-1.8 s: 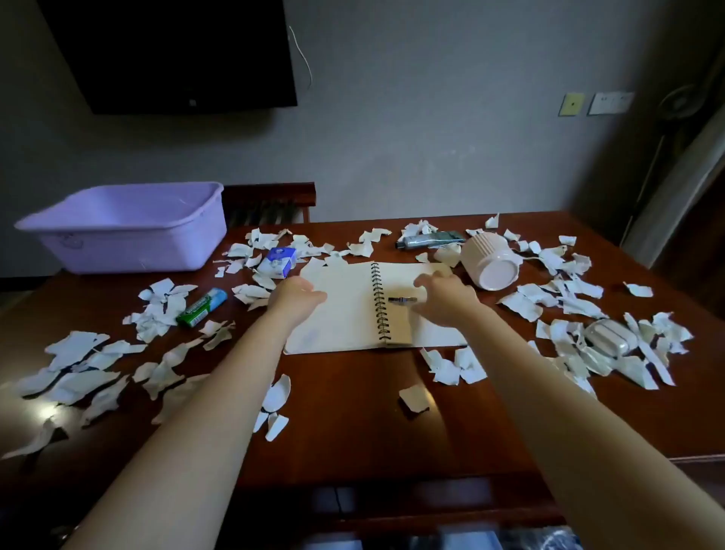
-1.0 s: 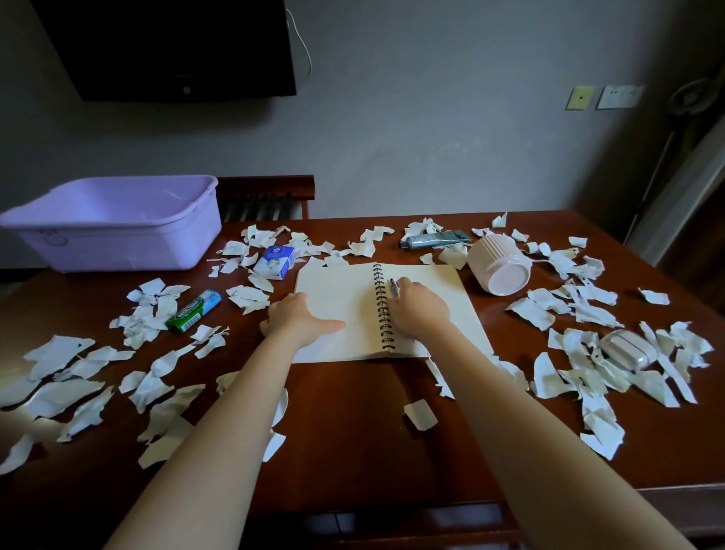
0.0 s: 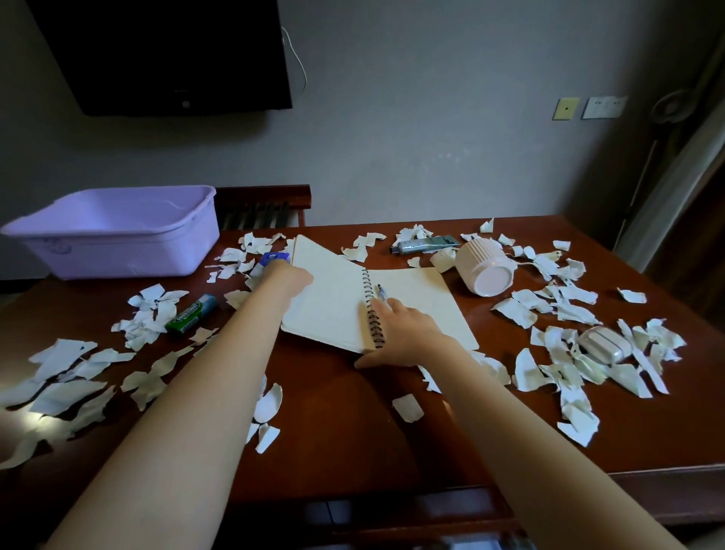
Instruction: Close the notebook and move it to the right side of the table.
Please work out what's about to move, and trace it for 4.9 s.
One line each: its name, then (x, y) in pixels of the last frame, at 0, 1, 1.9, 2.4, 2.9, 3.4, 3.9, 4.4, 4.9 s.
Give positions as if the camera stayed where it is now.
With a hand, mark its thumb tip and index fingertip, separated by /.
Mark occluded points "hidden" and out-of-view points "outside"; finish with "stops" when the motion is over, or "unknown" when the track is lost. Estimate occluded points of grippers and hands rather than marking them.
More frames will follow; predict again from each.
purple spiral notebook: (372, 304) (381, 302) (373, 300) (393, 272) (575, 307) outside outside (702, 371) (681, 365)
left hand: (309, 278)/(288, 275) (373, 234)/(363, 256) (344, 286)/(344, 283) (361, 262)/(362, 260) (553, 286)/(559, 288) outside/(712, 335) outside/(711, 352) (631, 310)/(609, 312) (611, 315)/(594, 304)
right hand: (353, 365)/(368, 297) (411, 250)/(397, 264) (395, 297)/(399, 297) (411, 249)/(443, 243) (614, 289)/(655, 290) outside outside (695, 353)/(691, 336) (677, 341)/(657, 327)

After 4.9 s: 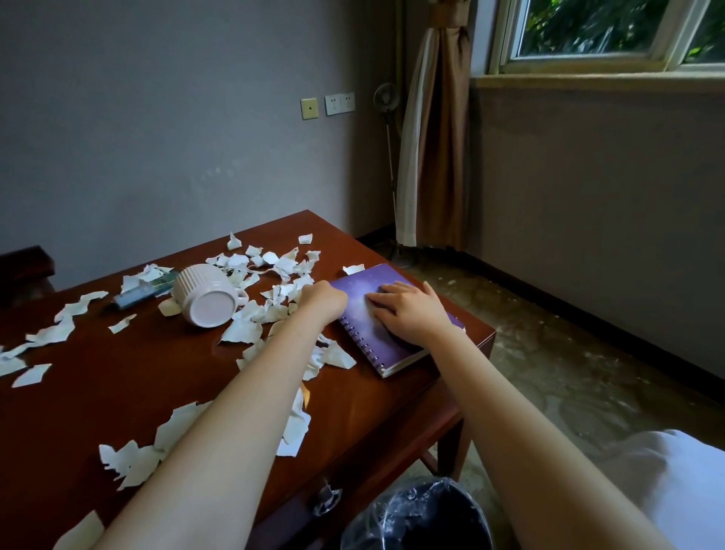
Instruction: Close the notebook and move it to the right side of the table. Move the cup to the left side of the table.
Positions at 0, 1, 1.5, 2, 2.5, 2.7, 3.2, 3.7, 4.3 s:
white ribbed cup: (206, 295) (206, 295) (199, 294) outside outside outside hidden hidden hidden
left hand: (327, 298)/(321, 290) (120, 291)/(125, 289) (137, 296)/(135, 294) outside outside outside unknown
right hand: (374, 302)/(365, 294) (203, 285)/(224, 261) (171, 287)/(219, 269) outside/(14, 276) outside outside outside outside outside

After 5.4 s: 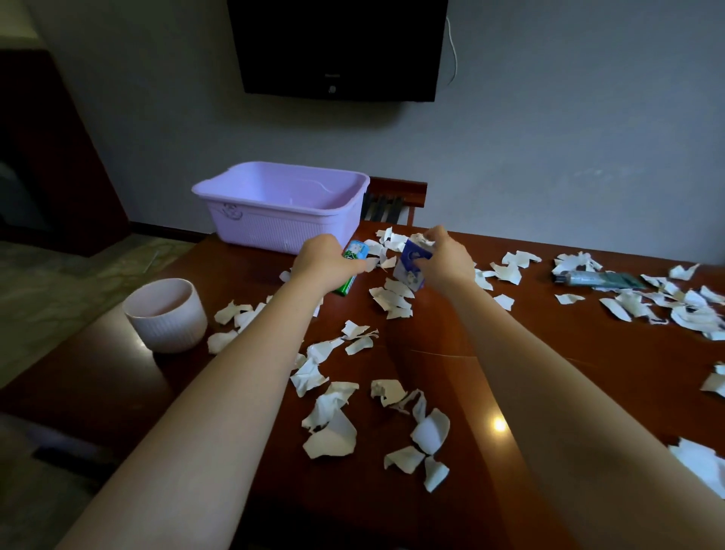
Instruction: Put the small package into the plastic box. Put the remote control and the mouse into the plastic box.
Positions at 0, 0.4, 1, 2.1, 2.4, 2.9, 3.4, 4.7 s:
green and blue gum pack: (350, 268) (344, 258) (288, 164) (311, 232) hidden hidden hidden hidden
small blue and white packet: (412, 265) (411, 260) (342, 167) (331, 232) stops
left hand: (367, 259)/(340, 260) (358, 248)/(336, 249) (295, 156)/(286, 163) (313, 220)/(302, 223) (325, 163)/(328, 169) (430, 183)/(436, 181) (652, 285)/(647, 286) (563, 272)/(551, 275)
right hand: (420, 263)/(429, 235) (419, 250)/(423, 231) (348, 158)/(352, 140) (336, 177)/(327, 178) (363, 161)/(357, 147) (473, 203)/(475, 181) outside/(722, 320) (659, 305)/(659, 273)

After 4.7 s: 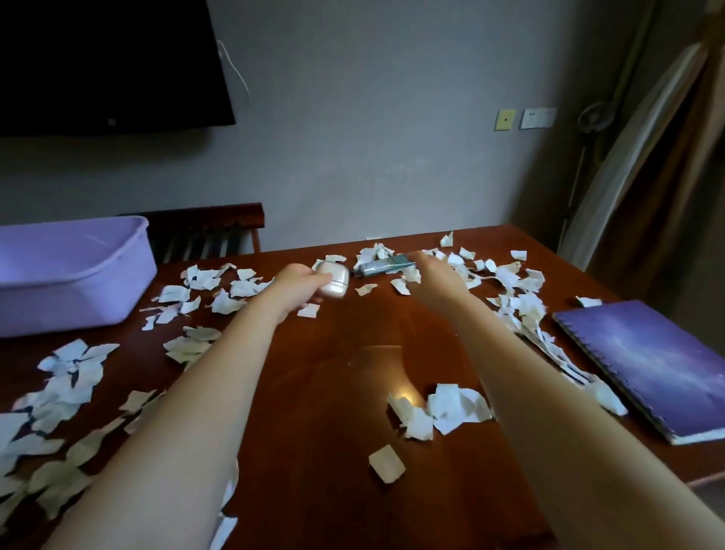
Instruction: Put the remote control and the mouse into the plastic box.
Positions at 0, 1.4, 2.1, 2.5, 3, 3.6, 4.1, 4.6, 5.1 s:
white mouse-like case: (332, 279) (192, 224) outside outside (28, 298) hidden hidden hidden hidden
teal tube with black cap: (385, 265) (277, 253) (27, 203) (44, 265) (69, 288) (67, 294) (39, 274) hidden hidden
left hand: (329, 273)/(328, 277) (182, 217)/(184, 221) outside outside (30, 293)/(19, 297) (29, 303)/(0, 303) (2, 235)/outside outside (37, 395)/(60, 390)
right hand: (410, 278)/(407, 251) (237, 235)/(249, 215) outside/(37, 163) (23, 245)/(59, 230) (52, 278)/(76, 277) (63, 285)/(76, 281) (49, 228)/(60, 230) (51, 240)/(59, 258) (97, 403)/(116, 391)

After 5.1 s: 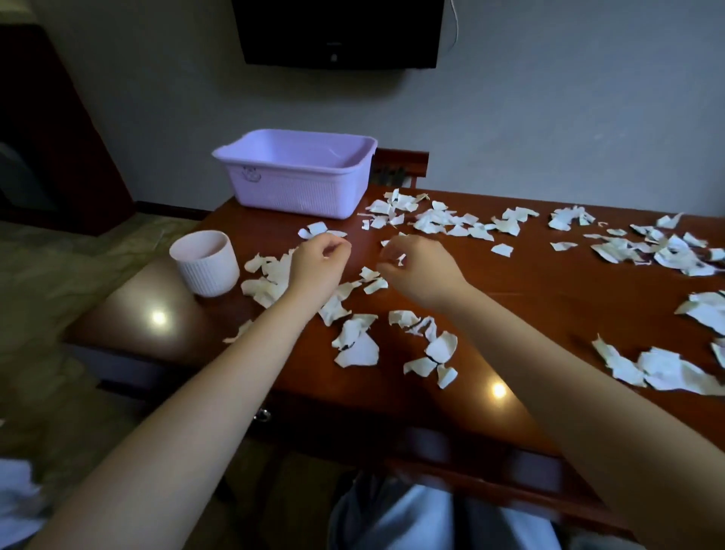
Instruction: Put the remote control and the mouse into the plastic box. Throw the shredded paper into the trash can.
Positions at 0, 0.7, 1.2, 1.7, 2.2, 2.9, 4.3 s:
bunch of white paper scraps: (353, 335) (352, 326) (355, 323) (362, 303) (342, 286) (347, 316) (694, 365)
bunch of white paper scraps: (429, 345) (416, 339) (416, 332) (447, 307) (470, 298) (378, 288) outside
left hand: (345, 241)/(352, 244) (372, 328)/(350, 279) (370, 322)/(359, 306) (375, 292)/(359, 300) (354, 264)/(341, 282) (370, 314)/(353, 309) (716, 348)/(682, 354)
right hand: (380, 259)/(383, 258) (403, 361)/(405, 300) (401, 331)/(412, 328) (433, 298)/(445, 310) (455, 283)/(453, 305) (376, 289)/(376, 278) outside

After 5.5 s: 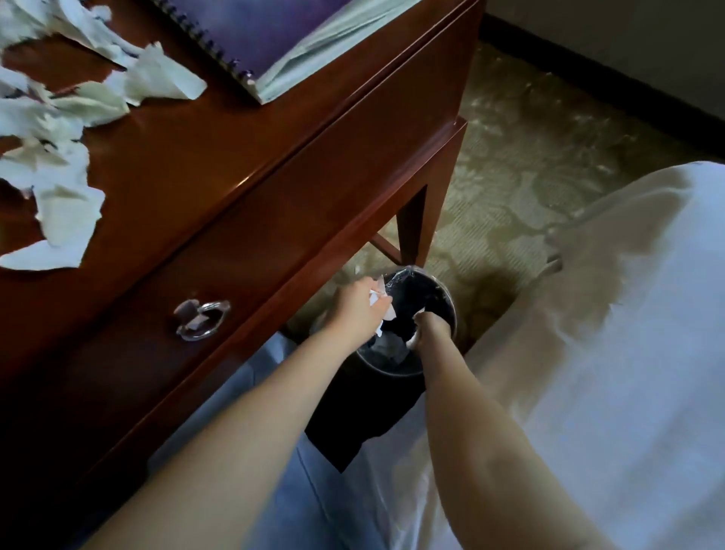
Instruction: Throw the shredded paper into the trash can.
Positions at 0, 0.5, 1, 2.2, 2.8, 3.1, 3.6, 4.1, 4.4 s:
bunch of white paper scraps: (382, 304) (383, 301) (414, 315) (361, 455) hidden hidden hidden hidden hidden
bunch of white paper scraps: (416, 329) (393, 348) (393, 348) (393, 348) hidden hidden hidden hidden hidden
bunch of white paper scraps: (54, 198) (54, 198) (54, 198) (54, 198) (54, 198) (54, 198) (51, 200) outside outside
left hand: (386, 293)/(375, 294) (388, 285)/(379, 289) (416, 296)/(413, 301) (347, 285)/(362, 281) outside outside outside outside outside
right hand: (419, 318)/(421, 320) (426, 303)/(418, 319) (433, 298)/(416, 302) (415, 257)/(414, 255) outside outside outside outside outside

